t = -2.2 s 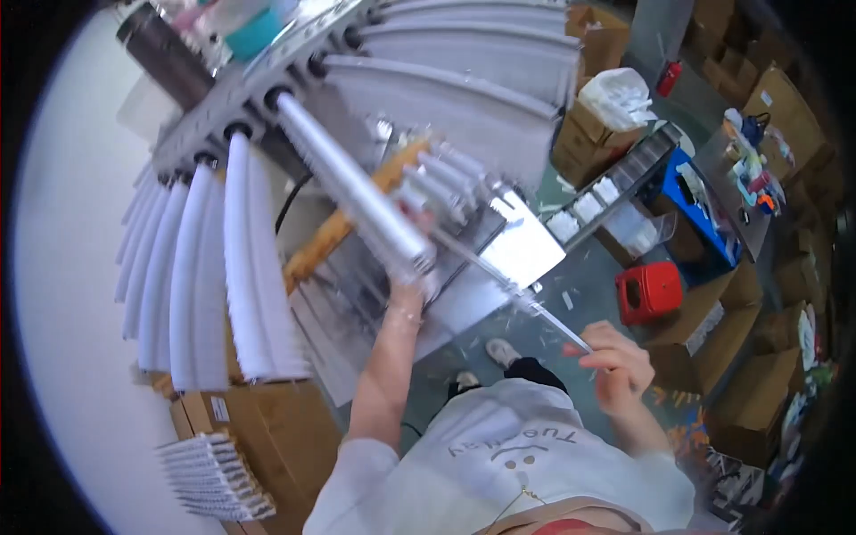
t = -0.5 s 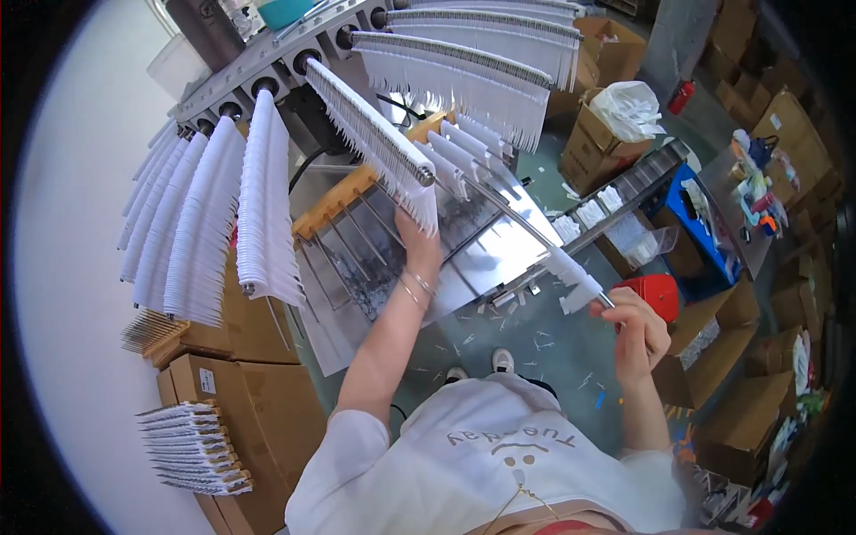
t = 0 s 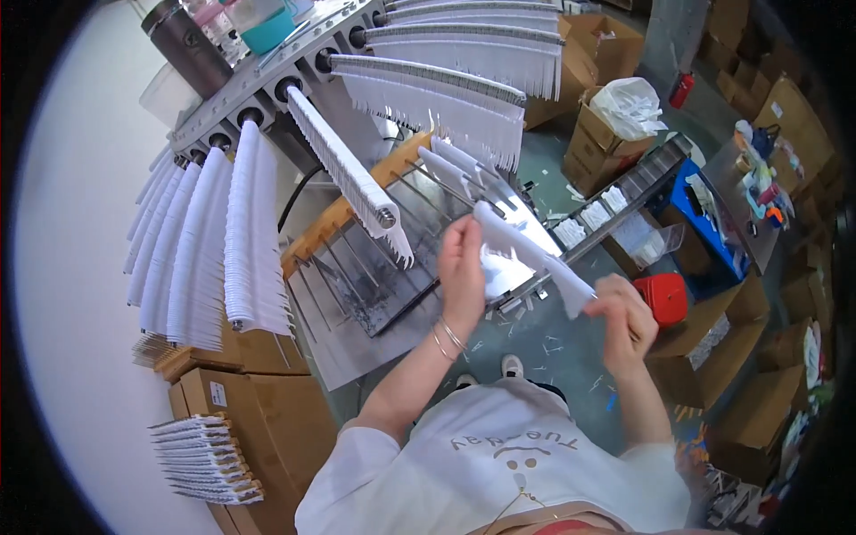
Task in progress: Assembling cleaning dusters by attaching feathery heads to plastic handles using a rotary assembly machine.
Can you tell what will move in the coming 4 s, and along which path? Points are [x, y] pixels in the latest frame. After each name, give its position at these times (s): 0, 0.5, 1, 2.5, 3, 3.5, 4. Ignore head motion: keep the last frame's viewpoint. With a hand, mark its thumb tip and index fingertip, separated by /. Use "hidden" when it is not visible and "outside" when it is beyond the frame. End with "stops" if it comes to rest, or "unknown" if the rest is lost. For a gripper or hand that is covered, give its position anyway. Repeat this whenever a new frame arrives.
thin metal rod: [546, 265] [568, 258] [516, 221] [665, 332] [681, 238] [621, 92] [609, 36]
bunch of white strips: [535, 259] [562, 260] [513, 224] [669, 324] [683, 231] [621, 93] [604, 48]
left hand: [471, 225]/[480, 220] [500, 224]/[508, 217] [442, 184]/[435, 169] [679, 265]/[667, 258] [678, 306]/[674, 309] [564, 120]/[556, 108] [550, 58]/[533, 48]
right hand: [610, 303]/[592, 309] [632, 303]/[617, 313] [583, 252]/[572, 268] [679, 234]/[668, 246] [677, 167]/[673, 179] [672, 65]/[659, 64] [645, 24]/[639, 27]

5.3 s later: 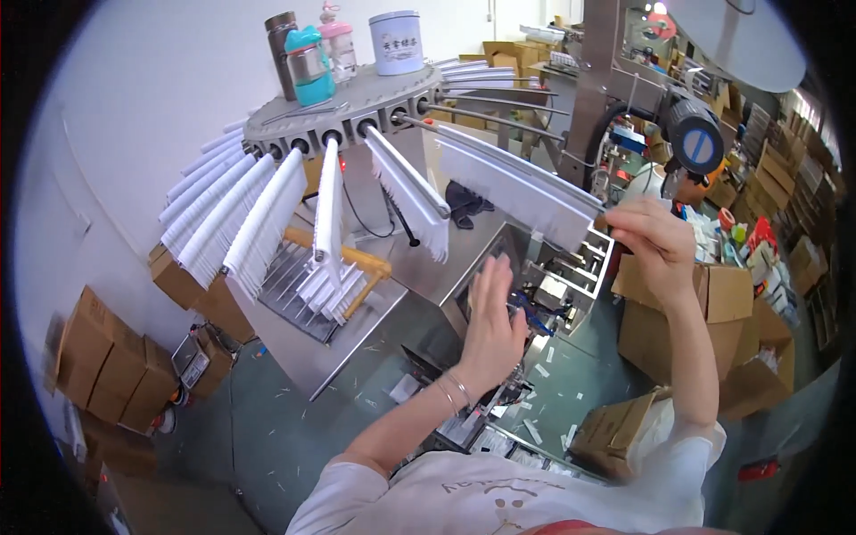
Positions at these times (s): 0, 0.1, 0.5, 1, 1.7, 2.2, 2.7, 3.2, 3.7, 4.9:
thin metal rod: [535, 170] [509, 159] [502, 157] [601, 228] [617, 244] [451, 417] [248, 393] [271, 340] [265, 355] [240, 349]
bunch of white strips: [515, 187] [494, 173] [471, 165] [471, 165] [471, 165] hidden hidden hidden hidden hidden
left hand: [513, 309]/[499, 263] [513, 334]/[505, 290] [469, 389]/[460, 359] [530, 251]/[516, 243] [591, 257]/[572, 247] [505, 406]/[506, 366] [246, 353]/[240, 342] [282, 357]/[270, 320] [344, 280]/[360, 261] [319, 315]/[333, 293]
right hand: [616, 237]/[613, 221] [587, 212]/[582, 197] [557, 202]/[551, 187] [655, 286]/[640, 255] [705, 342]/[690, 322] [526, 360]/[526, 343] [251, 461]/[240, 426] [242, 431]/[262, 418] [215, 408]/[231, 407] [198, 391]/[214, 393]

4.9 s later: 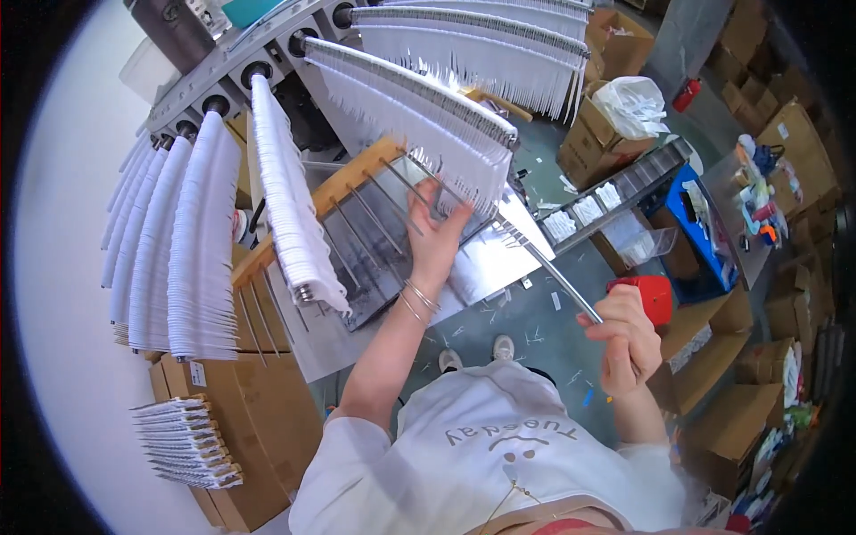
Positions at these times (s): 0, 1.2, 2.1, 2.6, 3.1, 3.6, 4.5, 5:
thin metal rod: [542, 259] [569, 246] [544, 216] [565, 218] [557, 194] [613, 267] [598, 315] [715, 260]
bunch of white strips: [498, 221] [584, 274] [534, 217] [563, 223] [546, 199] [610, 264] [601, 304] [717, 246]
left hand: [464, 206]/[441, 183] [410, 146]/[418, 138] [457, 172]/[467, 174] [509, 193]/[514, 183] [466, 155]/[464, 143] [552, 183]/[558, 188] [617, 222]/[626, 234] [699, 297]/[692, 300]
right hand: [614, 336]/[596, 331] [646, 320]/[624, 319] [613, 282]/[599, 285] [627, 279]/[614, 283] [619, 252]/[607, 260] [627, 371]/[640, 354] [625, 215]/[622, 231] [715, 201]/[710, 208]

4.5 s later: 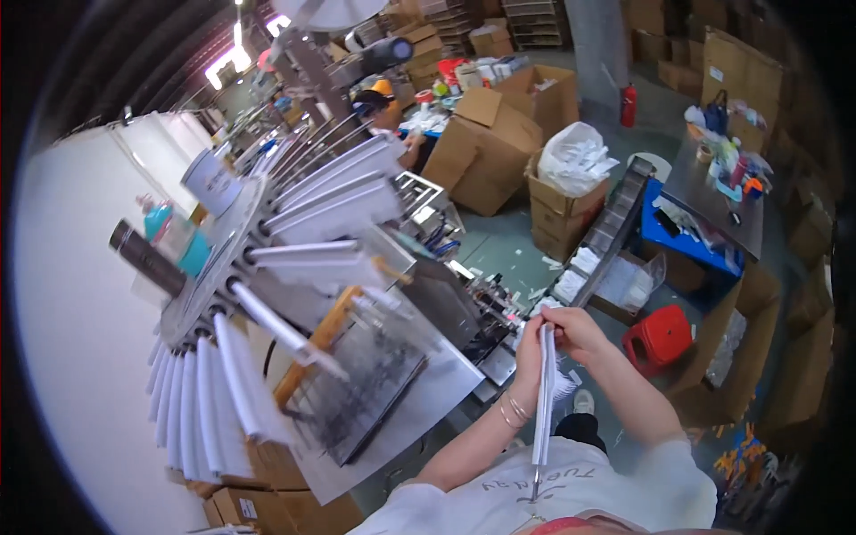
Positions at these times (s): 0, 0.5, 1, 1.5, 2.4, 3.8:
thin metal rod: [546, 405] [661, 294] [626, 217] [534, 143] [454, 93] [360, 136]
bunch of white strips: [546, 395] [660, 277] [628, 205] [537, 142] [457, 105] [347, 150]
left hand: [539, 315]/[551, 322] [640, 350]/[634, 356] [607, 277]/[607, 273] [509, 186]/[506, 182] [408, 134]/[390, 130] [509, 265]/[490, 258]
right hand: [545, 305]/[546, 321] [651, 225]/[648, 237] [639, 156]/[635, 168] [558, 91]/[552, 97] [501, 71]/[492, 70] [391, 121]/[385, 118]

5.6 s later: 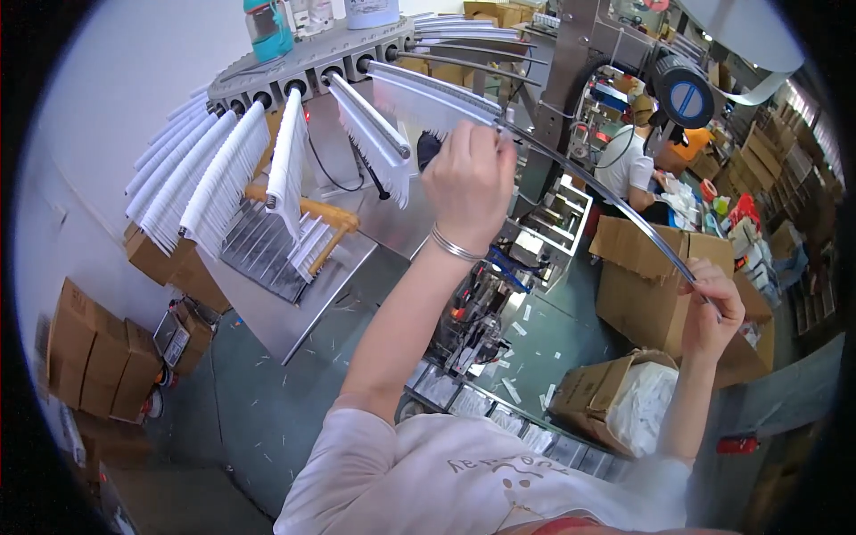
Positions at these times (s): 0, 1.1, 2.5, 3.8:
thin metal rod: [613, 198] [263, 446] [244, 329] [269, 364]
bunch of white strips: [310, 249] [310, 249] [306, 249] [230, 368]
left hand: [510, 147]/[495, 150] [265, 371]/[269, 357] [311, 268]/[330, 253] [265, 334]/[279, 333]
right hand: [706, 313]/[696, 285] [290, 456]/[281, 393] [194, 386]/[209, 384] [208, 433]/[230, 433]

